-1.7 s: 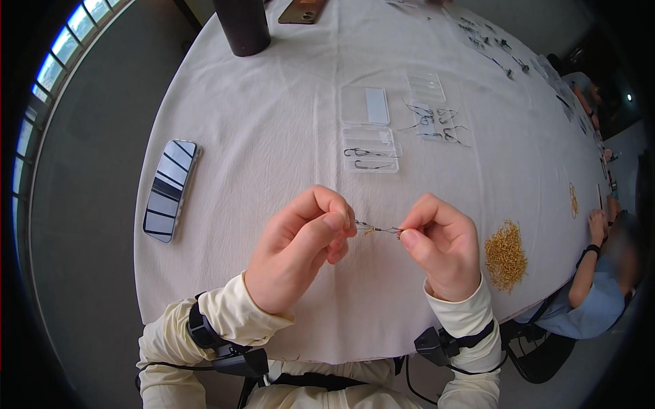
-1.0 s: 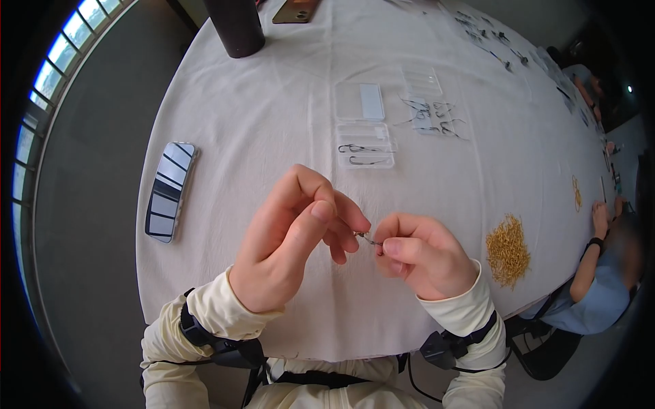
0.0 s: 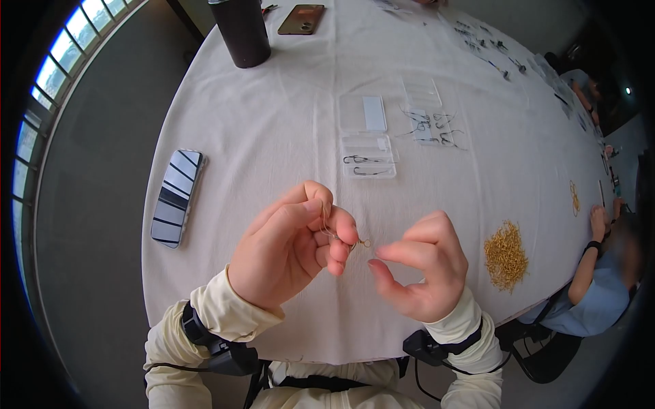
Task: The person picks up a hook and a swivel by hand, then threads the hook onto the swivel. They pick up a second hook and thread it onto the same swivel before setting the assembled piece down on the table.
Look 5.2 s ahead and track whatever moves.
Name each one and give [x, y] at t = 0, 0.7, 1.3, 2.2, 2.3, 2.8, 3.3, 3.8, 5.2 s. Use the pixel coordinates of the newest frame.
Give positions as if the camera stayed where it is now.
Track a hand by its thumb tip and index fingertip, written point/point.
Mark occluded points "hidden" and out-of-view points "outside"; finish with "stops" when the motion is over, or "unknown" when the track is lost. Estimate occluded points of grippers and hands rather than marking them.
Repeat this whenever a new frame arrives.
dark swivel with gold fishing hooks: [346, 239] [357, 254] [375, 244] [374, 244] [376, 240] [377, 245] [375, 252] [387, 248] [388, 250]
left hand: [309, 195]/[317, 211] [323, 209]/[331, 227] [319, 200]/[331, 218] [339, 241]/[339, 239] [341, 237]/[340, 235] [343, 231]/[339, 235] [355, 247]/[353, 242] [370, 262]/[367, 253] [370, 272]/[364, 261]
right hand: [379, 261]/[382, 252] [377, 274]/[378, 261] [391, 257]/[402, 251] [389, 241]/[390, 234] [391, 240]/[392, 233] [388, 246]/[389, 239] [377, 260]/[389, 252] [387, 258]/[402, 256] [386, 276]/[393, 264]

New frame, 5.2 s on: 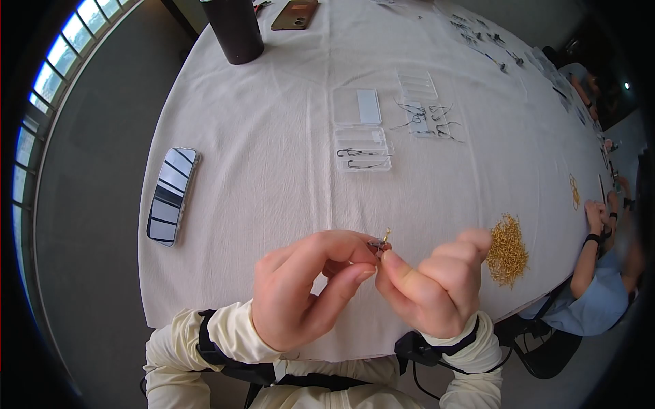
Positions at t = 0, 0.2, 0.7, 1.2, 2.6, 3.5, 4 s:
dark swivel with gold fishing hooks: [381, 243] [380, 244] [381, 245] [385, 245] [361, 227] [356, 242] [363, 254]
left hand: [362, 265]/[356, 254] [365, 271]/[356, 258] [361, 265]/[351, 261] [369, 268]/[367, 256] [354, 246]/[350, 230] [341, 249]/[334, 246] [348, 263]/[343, 261]
right hand: [380, 271]/[387, 257] [382, 277]/[386, 260] [384, 278]/[388, 260] [383, 253]/[395, 255] [386, 270]/[368, 237] [384, 261]/[372, 233] [372, 253]/[376, 244]

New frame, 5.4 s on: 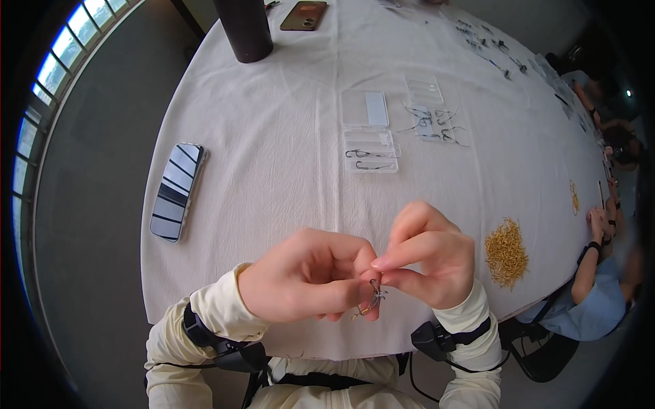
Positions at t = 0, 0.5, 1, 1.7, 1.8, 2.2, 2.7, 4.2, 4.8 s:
dark swivel with gold fishing hooks: [376, 294] [377, 314] [382, 299] [380, 234] [374, 233] [374, 232] [370, 245] [378, 242] [378, 242]
left hand: [361, 289]/[369, 292] [374, 306]/[379, 312] [374, 297]/[380, 301] [353, 227]/[351, 234] [351, 222]/[348, 232] [348, 223]/[344, 225] [352, 229]/[348, 231] [353, 252]/[362, 232] [362, 250]/[367, 239]
right hand: [375, 279]/[377, 265] [378, 307]/[380, 294] [391, 291]/[398, 283] [406, 236]/[411, 236] [404, 233]/[407, 235] [404, 235]/[406, 234] [384, 253]/[385, 249] [384, 244]/[386, 241] [383, 250]/[396, 248]

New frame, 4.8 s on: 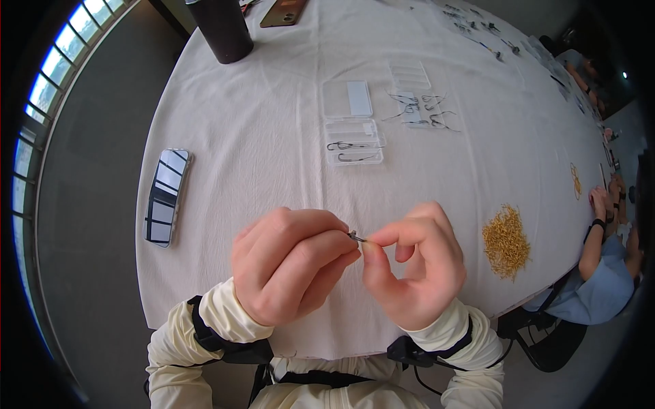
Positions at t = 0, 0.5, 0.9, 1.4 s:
dark swivel with gold fishing hooks: [356, 237] [359, 233] [349, 234] [352, 252]
left hand: [342, 246]/[343, 235] [344, 242]/[344, 233] [334, 243]/[335, 235] [335, 263]/[335, 253]
right hand: [364, 246]/[375, 243] [369, 237]/[364, 230] [355, 238]/[357, 234] [374, 248]/[362, 237]

